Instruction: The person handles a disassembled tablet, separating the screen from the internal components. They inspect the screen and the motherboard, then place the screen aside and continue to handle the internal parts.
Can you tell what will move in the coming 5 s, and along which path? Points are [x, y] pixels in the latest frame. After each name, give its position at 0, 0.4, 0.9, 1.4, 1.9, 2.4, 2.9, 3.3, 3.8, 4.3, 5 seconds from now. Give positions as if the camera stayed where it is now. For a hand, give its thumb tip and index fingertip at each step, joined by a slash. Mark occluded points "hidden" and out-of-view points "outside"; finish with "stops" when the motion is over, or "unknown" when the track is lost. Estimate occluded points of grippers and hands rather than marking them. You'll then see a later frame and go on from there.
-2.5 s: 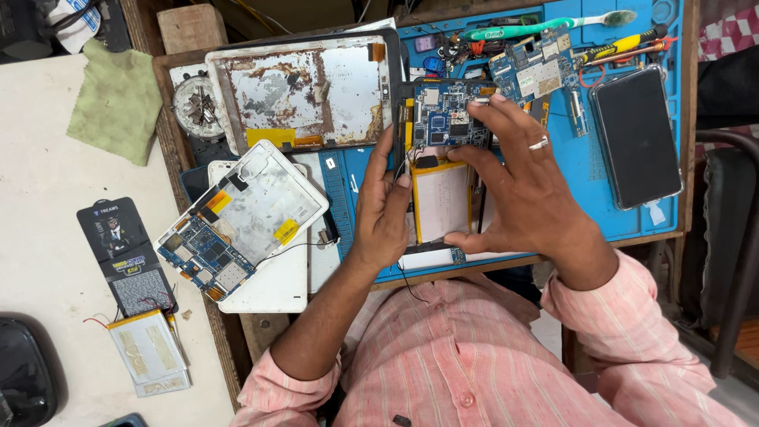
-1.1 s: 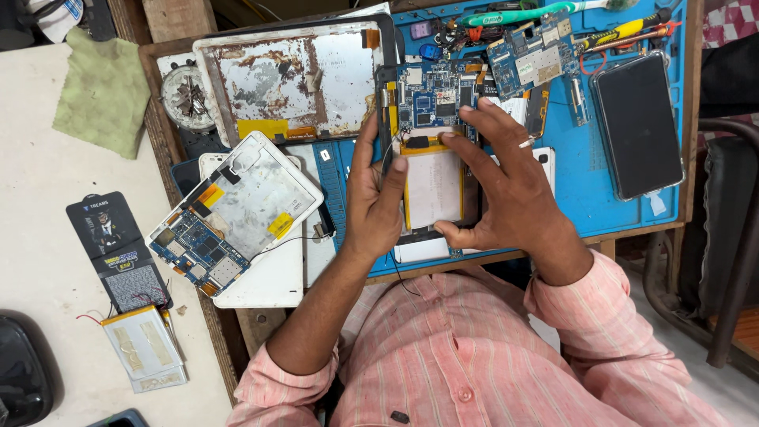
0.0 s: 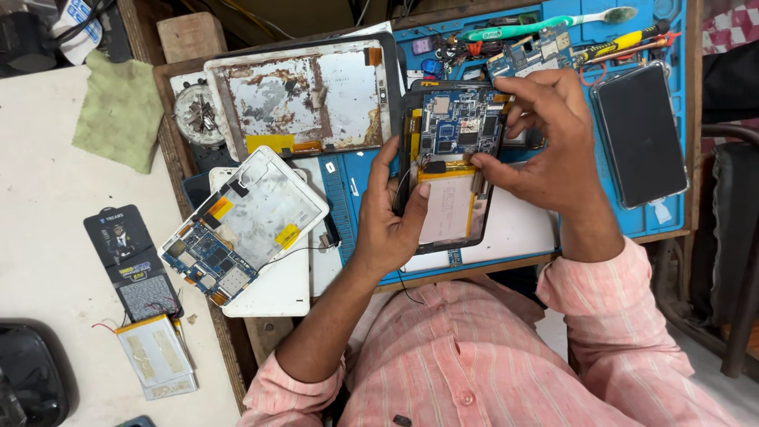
opened black tablet with blue motherboard and yellow-edged battery: [451, 166] [447, 167] [449, 172] [449, 174] [446, 175] [448, 178] [446, 180] [448, 180] [445, 188] [444, 191] [452, 194]
left hand: [423, 186]/[398, 139] [425, 189]/[397, 141] [426, 189]/[401, 141] [427, 187]/[400, 141] [435, 191]/[401, 134] [434, 194]/[412, 134] [432, 190]/[432, 144] [431, 190]/[392, 135] [426, 189]/[381, 124] [426, 189]/[388, 129] [433, 194]/[399, 134]
right hand: [472, 156]/[499, 82] [471, 156]/[495, 90] [467, 160]/[493, 95] [467, 162]/[493, 98] [467, 160]/[493, 97] [465, 162]/[492, 101] [465, 165]/[490, 106] [463, 164]/[490, 104] [464, 168]/[483, 105] [472, 175]/[491, 116] [473, 178]/[499, 117]

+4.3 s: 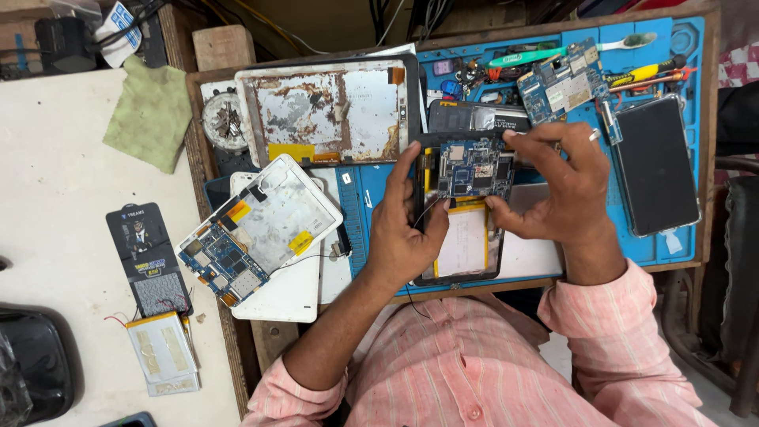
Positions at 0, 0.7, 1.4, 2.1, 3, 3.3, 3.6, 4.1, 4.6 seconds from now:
opened black tablet with blue motherboard and yellow-edged battery: [461, 206] [469, 210] [469, 213] [469, 214] [468, 216] [467, 216] [467, 217] [465, 218] [464, 224]
left hand: [444, 204]/[411, 144] [451, 209]/[421, 150] [453, 210]/[428, 148] [451, 213]/[422, 147] [451, 211]/[429, 161] stops
right hand: [489, 193]/[512, 137] [491, 196]/[519, 138] [492, 198]/[514, 143] [492, 199]/[512, 145] [487, 202]/[512, 146] [487, 202]/[511, 146] [487, 203]/[510, 147] [486, 205]/[508, 148] [481, 212]/[505, 152]

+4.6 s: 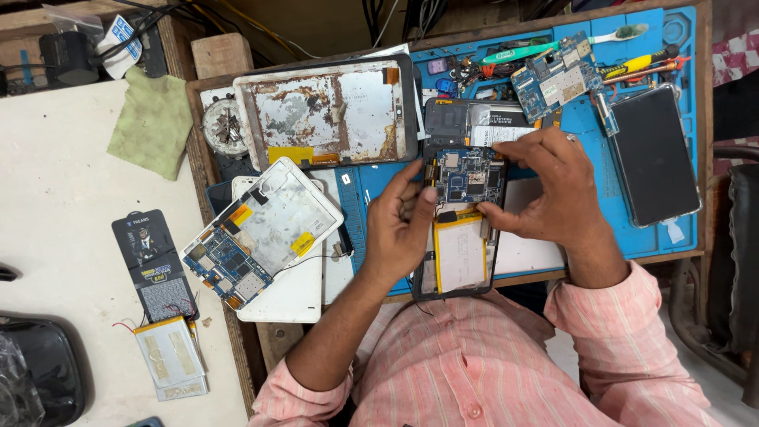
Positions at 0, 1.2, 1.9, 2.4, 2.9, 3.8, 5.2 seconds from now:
right hand: [477, 206]/[498, 146] [476, 208]/[495, 153] [481, 213]/[498, 149] [535, 281]/[542, 266] [532, 264]/[541, 262] [730, 99]/[724, 97] [468, 212]/[478, 176]

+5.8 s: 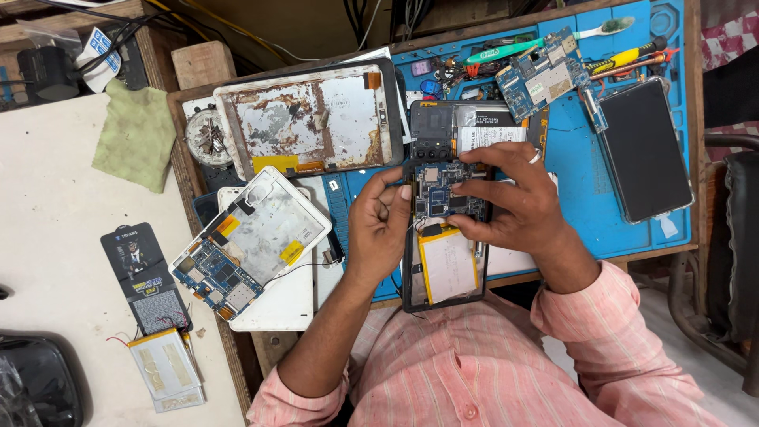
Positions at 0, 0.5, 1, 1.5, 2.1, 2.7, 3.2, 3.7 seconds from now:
opened black tablet with blue motherboard and yellow-edged battery: [446, 232] [447, 232] [447, 235] [446, 235] [443, 238] [433, 245] stops

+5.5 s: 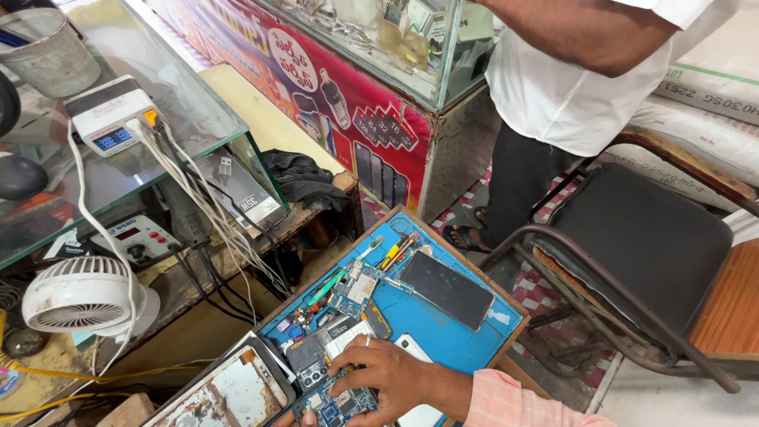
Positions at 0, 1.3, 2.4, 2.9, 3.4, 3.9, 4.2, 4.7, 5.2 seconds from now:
opened black tablet with blue motherboard and yellow-edged battery: [340, 408] [346, 404] [340, 405] [324, 398] stops
right hand: outside/[333, 398] [347, 365]/[328, 351] [358, 388]/[336, 339] outside/[363, 368] outside/[366, 376] [365, 420]/[363, 380] [385, 421]/[364, 393] [385, 425]/[366, 399] outside/[360, 399]

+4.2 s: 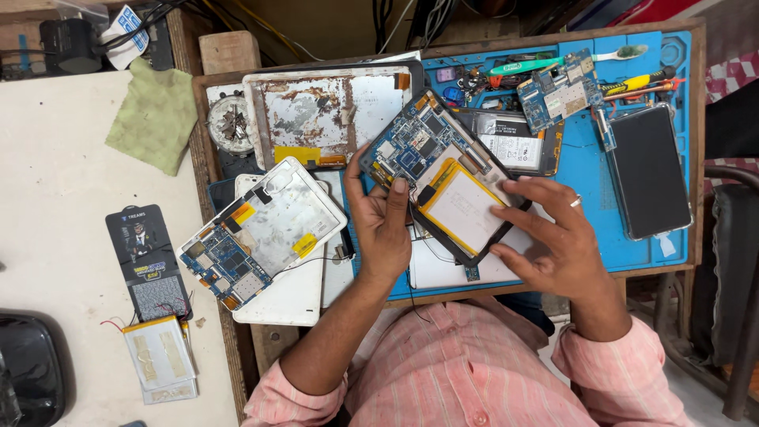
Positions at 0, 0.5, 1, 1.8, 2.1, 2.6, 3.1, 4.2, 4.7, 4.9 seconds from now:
opened black tablet with blue motherboard and yellow-edged battery: [444, 178] [445, 178] [445, 179] [454, 204] [465, 201] [476, 188] [333, 160] [402, 224] [457, 231] [448, 239]
loose blue circuit board with metal shields and black antenna wire: [471, 272] [471, 272] [471, 272] [471, 272] [471, 272] [471, 272] [471, 272] [616, 171] [526, 200] [519, 196]
left hand: [401, 181]/[369, 145] [402, 180]/[375, 136] [401, 178]/[376, 136] [423, 195]/[423, 165] [444, 213]/[431, 166] [446, 210]/[439, 170] [311, 196]/[289, 153] [374, 239]/[362, 199] [446, 249]/[418, 195] [432, 246]/[411, 204]
right hand: [491, 246]/[497, 209] [481, 247]/[487, 213] [480, 249]/[488, 211] [485, 162]/[488, 113] [494, 151]/[504, 101] [529, 142]/[542, 92] [510, 245]/[528, 194] [600, 210]/[664, 161] [526, 224]/[566, 179] [523, 223]/[562, 182]

